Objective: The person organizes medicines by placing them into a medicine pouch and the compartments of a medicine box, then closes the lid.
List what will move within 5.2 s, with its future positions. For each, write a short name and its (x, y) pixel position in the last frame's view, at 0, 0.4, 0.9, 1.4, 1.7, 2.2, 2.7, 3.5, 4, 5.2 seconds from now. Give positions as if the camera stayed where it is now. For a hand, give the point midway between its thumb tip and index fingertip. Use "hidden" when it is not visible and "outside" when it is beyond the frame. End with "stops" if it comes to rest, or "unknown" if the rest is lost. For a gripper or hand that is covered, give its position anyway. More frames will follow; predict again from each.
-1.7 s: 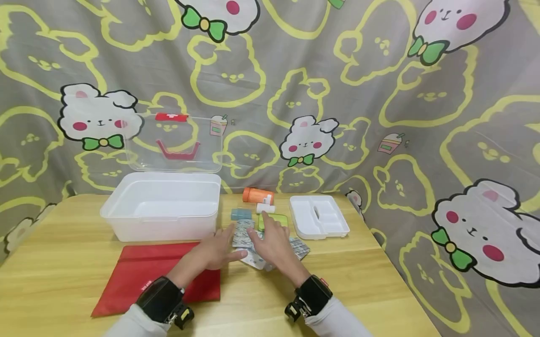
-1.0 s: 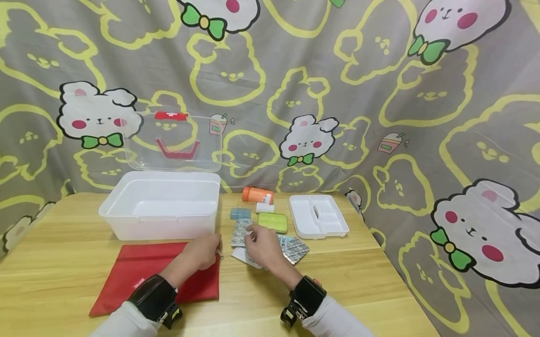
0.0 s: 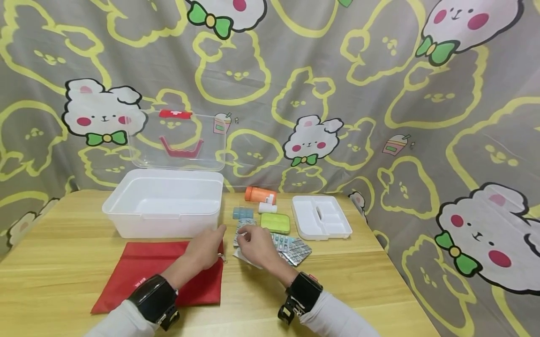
red zippered medicine pouch: (159, 271) (167, 268) (182, 271) (198, 271) (203, 264) (206, 263) (208, 263) stops
left hand: (220, 245) (221, 245) (232, 243) (240, 234) (252, 244) (259, 246) (254, 245) (248, 251) stops
right hand: (237, 236) (230, 243) (234, 248) (243, 241) (249, 238) (252, 235) (253, 235) (255, 239) (256, 241) (259, 241)

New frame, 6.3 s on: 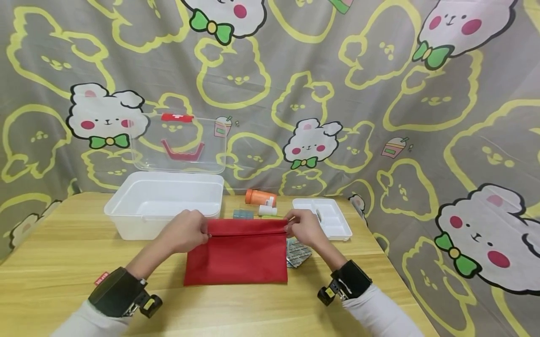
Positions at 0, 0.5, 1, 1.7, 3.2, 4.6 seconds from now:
red zippered medicine pouch: (240, 252) (245, 251) (244, 253) (244, 255) (213, 240) (195, 271)
left hand: (201, 240) (187, 239) (190, 234) (240, 222) (206, 222) (195, 258)
right hand: (287, 227) (294, 228) (292, 229) (289, 230) (275, 227) (235, 229)

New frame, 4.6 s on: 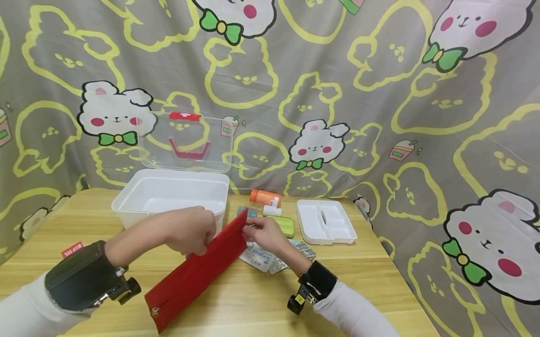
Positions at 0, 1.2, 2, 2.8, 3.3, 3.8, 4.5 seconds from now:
red zippered medicine pouch: (201, 270) (204, 269) (209, 262) stops
left hand: (201, 257) (210, 253) (218, 247) (223, 245) (224, 247) (214, 242) (220, 243)
right hand: (241, 228) (226, 224) (232, 233) (227, 239) (229, 242) (230, 244) (235, 249)

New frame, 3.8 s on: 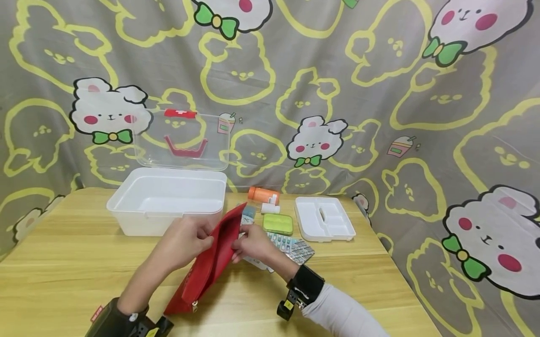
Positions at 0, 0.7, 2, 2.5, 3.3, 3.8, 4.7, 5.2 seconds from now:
green and white capsule blister pack: (280, 242) (280, 242) (280, 242) (280, 242) (266, 238) (266, 240) (264, 239) (262, 238)
right hand: (228, 243) (233, 248) (266, 228) (280, 238) (282, 245) (282, 247) (281, 242) (281, 235)

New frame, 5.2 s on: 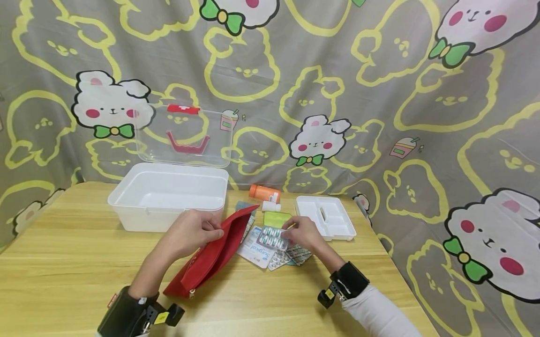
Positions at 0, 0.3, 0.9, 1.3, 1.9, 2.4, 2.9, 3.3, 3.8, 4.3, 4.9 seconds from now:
green and white capsule blister pack: (273, 239) (271, 238) (265, 234) (258, 232) (244, 237) (240, 237) (239, 234) (237, 234) (232, 240) hidden hidden
right hand: (282, 234) (283, 234) (274, 228) (269, 225) (251, 231) (246, 230) (246, 226) (246, 231) (242, 236) (250, 232) (273, 233)

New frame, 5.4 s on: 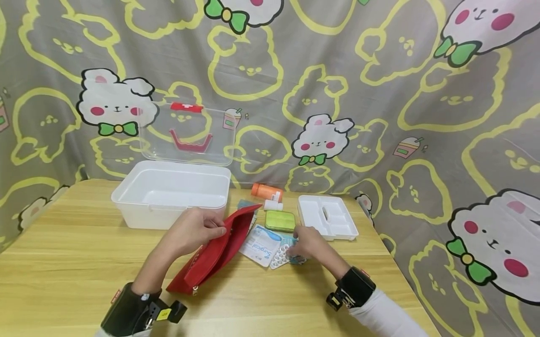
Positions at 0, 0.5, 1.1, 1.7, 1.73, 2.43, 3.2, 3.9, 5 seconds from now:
red and orange capsule blister pack: (298, 256) (295, 251) (294, 247) (298, 239) (299, 237) (292, 232) (253, 235) (225, 248) (225, 250)
right hand: (291, 249) (294, 257) (297, 255) (301, 244) (302, 242) (298, 224) (266, 226) (238, 243) (230, 251)

